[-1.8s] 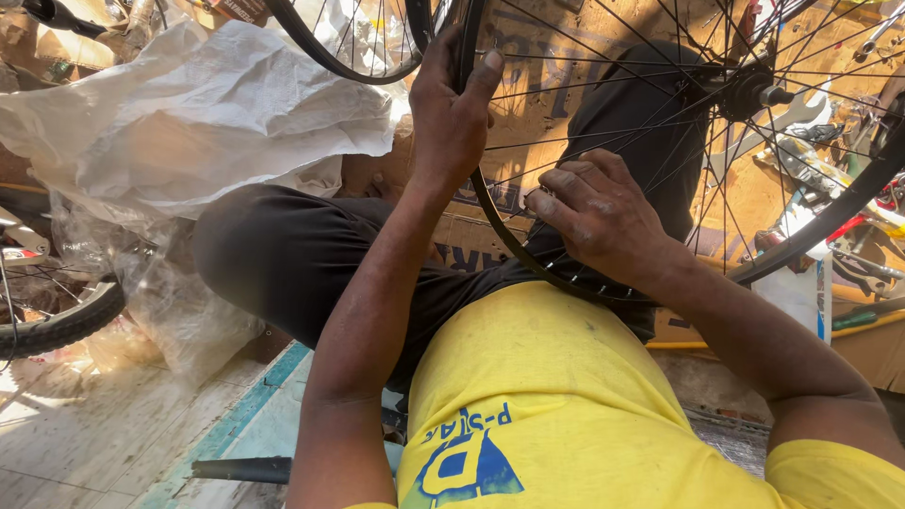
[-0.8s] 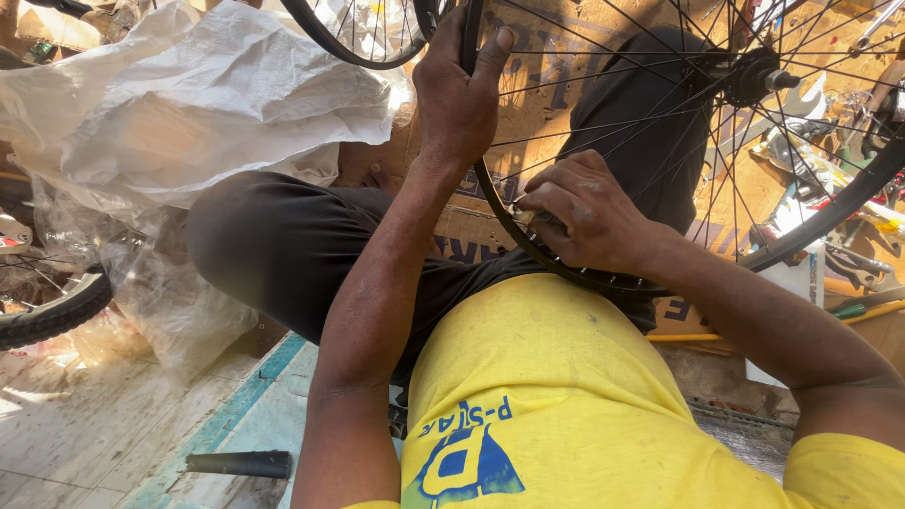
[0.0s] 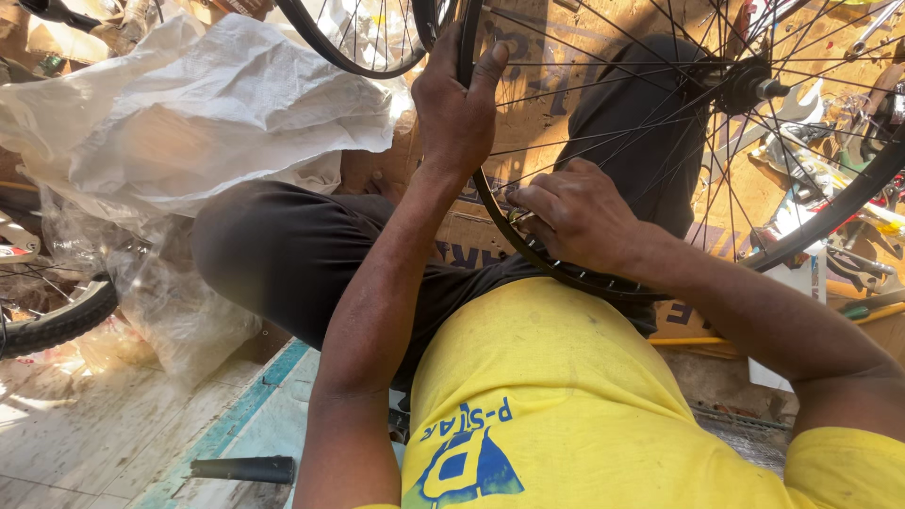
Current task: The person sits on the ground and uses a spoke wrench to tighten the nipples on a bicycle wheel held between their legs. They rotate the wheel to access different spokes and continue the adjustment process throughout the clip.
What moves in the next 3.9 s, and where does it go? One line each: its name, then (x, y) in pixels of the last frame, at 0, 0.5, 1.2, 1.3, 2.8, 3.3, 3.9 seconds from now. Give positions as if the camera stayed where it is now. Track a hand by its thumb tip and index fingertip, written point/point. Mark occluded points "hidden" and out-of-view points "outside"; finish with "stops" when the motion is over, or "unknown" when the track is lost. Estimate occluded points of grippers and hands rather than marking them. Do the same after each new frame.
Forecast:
black spoked bicycle wheel: (735, 85) (737, 86) (742, 83) (740, 88) (732, 88) (742, 56) (742, 59)
round metal spoke wrench: (519, 216) (563, 177) (533, 221) (525, 222) (522, 224) (545, 202) (542, 210)
left hand: (503, 50)/(486, 35) (502, 57)/(481, 32) (509, 60)/(493, 28) (506, 55)/(490, 29) (495, 56)/(479, 35) (488, 65)/(484, 75) (489, 59)/(485, 71)
right hand: (520, 224)/(513, 197) (573, 188)/(573, 180) (543, 225)/(528, 203) (535, 238)/(528, 208) (535, 212)/(524, 202) (549, 224)/(558, 199) (540, 229)/(559, 209)

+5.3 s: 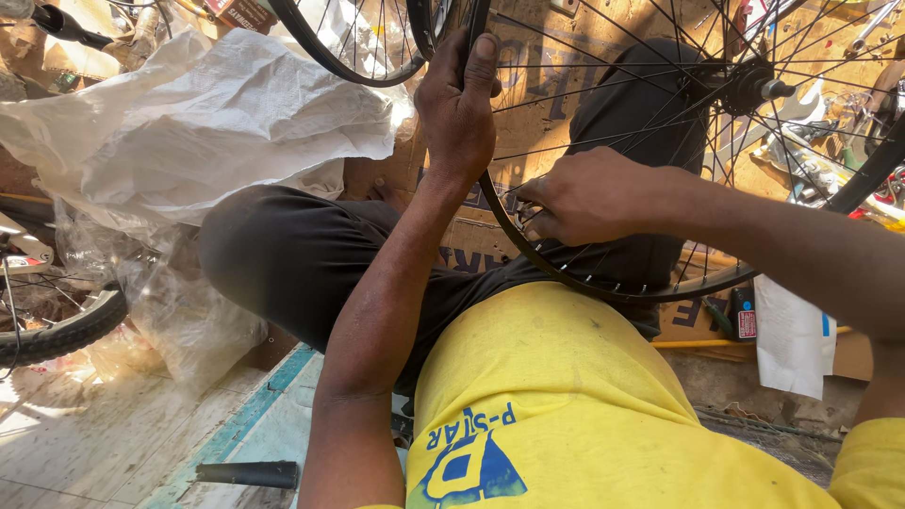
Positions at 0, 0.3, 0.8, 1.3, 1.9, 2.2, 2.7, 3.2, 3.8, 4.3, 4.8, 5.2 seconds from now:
black spoked bicycle wheel: (738, 86) (727, 85) (732, 85) (725, 82) (728, 83) (731, 84) (724, 86) (728, 88) (730, 78) (722, 73) stops
round metal spoke wrench: (526, 211) (519, 215) (531, 225) (530, 223) (529, 220) (533, 223) (534, 228) (535, 232) (520, 201) stops
left hand: (488, 52)/(492, 37) (481, 48)/(484, 31) (486, 50)/(486, 28) (480, 52)/(478, 28) (487, 55)/(483, 36) (487, 60)/(484, 43) (487, 58)/(484, 43) (492, 50)/(482, 46) (497, 59)/(484, 49) (497, 53)/(488, 46) (506, 58)/(487, 35) (506, 62)/(482, 41)
right hand: (537, 232)/(533, 198) (530, 224)/(527, 209) (539, 246)/(508, 205) (516, 220)/(522, 220) (547, 241)/(534, 223) (536, 241)/(520, 205) (525, 223)/(527, 223) (545, 248)/(524, 216) (533, 212)/(519, 190) (539, 220)/(521, 182) (538, 221)/(528, 195) (532, 203)/(525, 180)

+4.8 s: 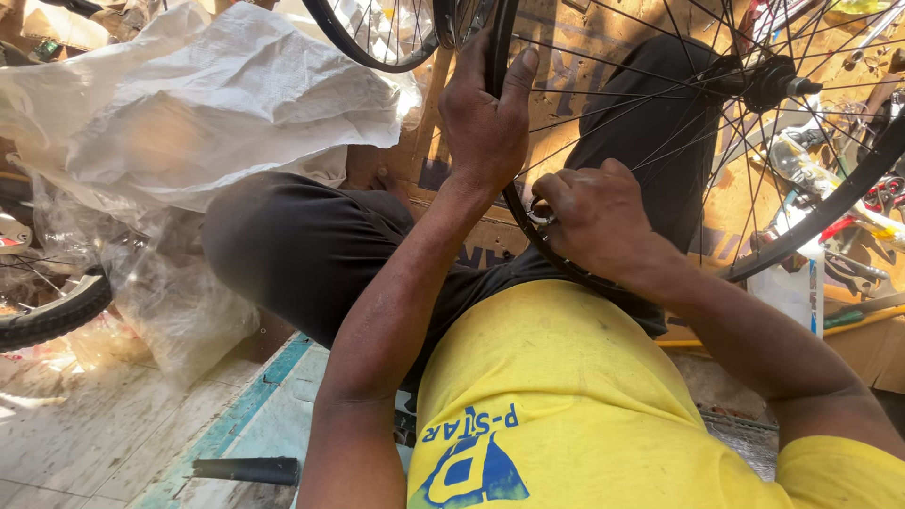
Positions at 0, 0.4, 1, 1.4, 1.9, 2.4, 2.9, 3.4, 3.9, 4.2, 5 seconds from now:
black spoked bicycle wheel: (761, 82) (759, 83) (766, 84) (759, 86) (761, 96) (764, 91) (759, 94) (746, 87) (769, 111) (787, 128) (794, 130)
round metal spoke wrench: (540, 211) (540, 210) (544, 215) (525, 199) (526, 204) (527, 210) (547, 204) (539, 231) (543, 209) (547, 202) hidden
left hand: (533, 57)/(513, 31) (532, 61)/(506, 38) (526, 62)/(506, 39) (515, 56)/(497, 29) (523, 61)/(504, 38) (517, 53)/(498, 29) (520, 55)/(499, 27) (501, 48)/(494, 28) (501, 53)/(512, 40) (530, 109)/(526, 121) (523, 179)/(520, 169)
right hand: (551, 224)/(542, 197) (548, 206)/(543, 183) (553, 236)/(558, 236) (543, 204)/(542, 185) (520, 215)/(520, 215) (544, 221)/(541, 188) (553, 237)/(547, 184) (538, 230)/(545, 219) (554, 193)/(556, 195) (565, 195)/(567, 198) (577, 197)/(579, 191)

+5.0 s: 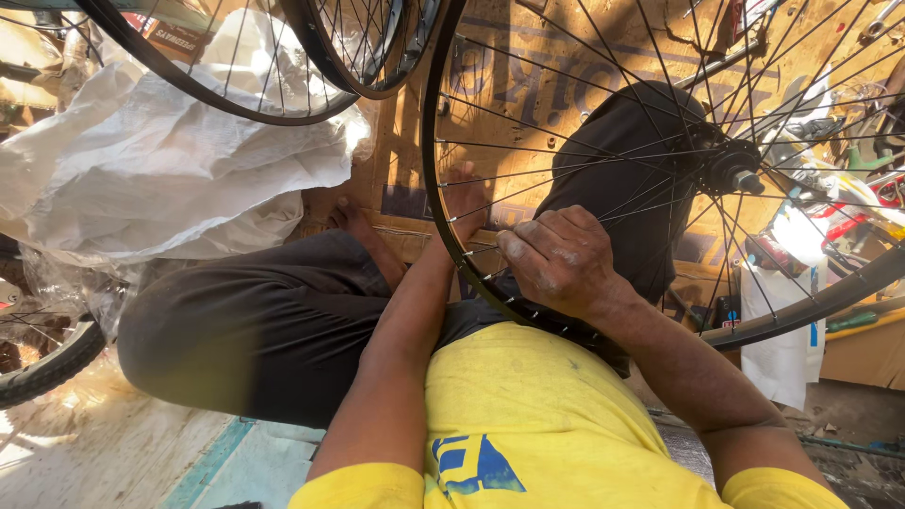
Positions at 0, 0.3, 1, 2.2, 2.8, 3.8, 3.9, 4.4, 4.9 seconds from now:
black spoked bicycle wheel: (721, 164) (715, 163) (667, 141) (668, 136) stops
round metal spoke wrench: hidden hidden (486, 195) (462, 237) (462, 234) (462, 243) (464, 241) (478, 220) (461, 231)
left hand: (483, 190)/(479, 180) (333, 110)/(343, 110) (439, 164)/(424, 149) (423, 122)/(421, 87) (422, 125)/(416, 85) (419, 124)/(413, 83) (417, 125)/(412, 86) (414, 120)/(410, 83) (407, 112)/(401, 70)
right hand: (506, 240)/(505, 237) (496, 242)/(509, 222) (495, 213)/(499, 197) (466, 257)/(472, 232) (467, 238)/(450, 214) (453, 266)/(434, 217) (461, 251)/(452, 219) (486, 222)/(475, 199) (459, 249)/(472, 243)

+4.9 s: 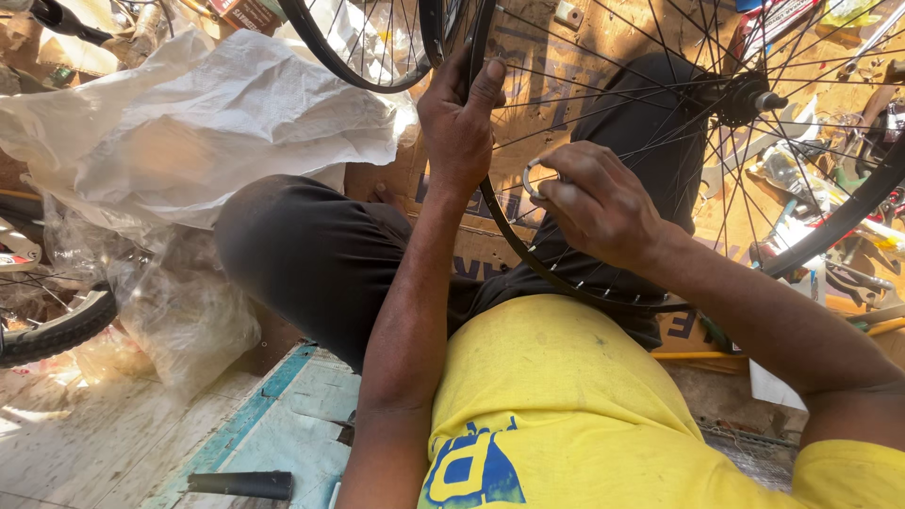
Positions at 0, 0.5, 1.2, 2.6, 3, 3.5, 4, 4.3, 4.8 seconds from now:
black spoked bicycle wheel: (733, 98) (723, 108) (727, 122) (730, 118) (731, 124) (727, 130) (726, 127) (723, 128) (729, 112)
round metal spoke wrench: (537, 180) (515, 211) (521, 209) (521, 206) (525, 207) (522, 219) (531, 234) (529, 228) (545, 165)
left hand: (497, 71)/(489, 41) (501, 67)/(497, 48) (539, 54)/(521, 34) (523, 59)/(511, 42) (520, 60)/(510, 47) (515, 60)/(506, 45) (519, 65)/(509, 46) (519, 67)/(506, 50) (511, 70)/(509, 68)
right hand: (532, 199)/(548, 189) (522, 221)/(511, 192) (529, 217)/(512, 187) (523, 213)/(513, 181) (523, 229)/(526, 210) (536, 219)/(534, 215) (546, 240)/(530, 218) (539, 232)/(528, 213) (545, 182)/(554, 171)

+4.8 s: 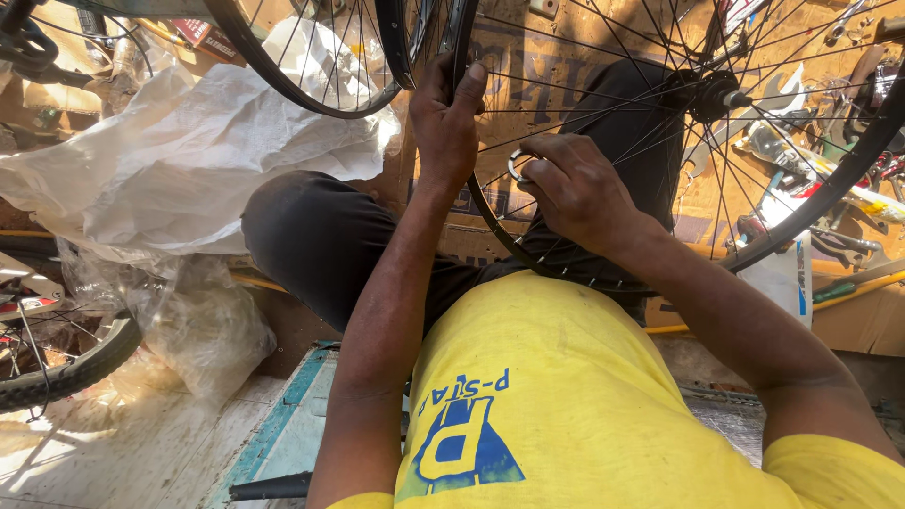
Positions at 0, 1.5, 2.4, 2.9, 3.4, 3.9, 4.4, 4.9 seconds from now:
round metal spoke wrench: (522, 165) (498, 209) (508, 213) (505, 218) (503, 210) (503, 215) (530, 199) (513, 187)
left hand: (479, 71)/(477, 67) (487, 66)/(476, 53) (498, 74)/(483, 54) (491, 76)/(474, 54) stops
right hand: (524, 183)/(531, 171) (506, 227)/(509, 209) (510, 233)/(509, 205) (516, 226)/(503, 203) (512, 227)/(509, 212) (515, 228)/(491, 195) (541, 205)/(538, 192) (524, 199)/(510, 185)

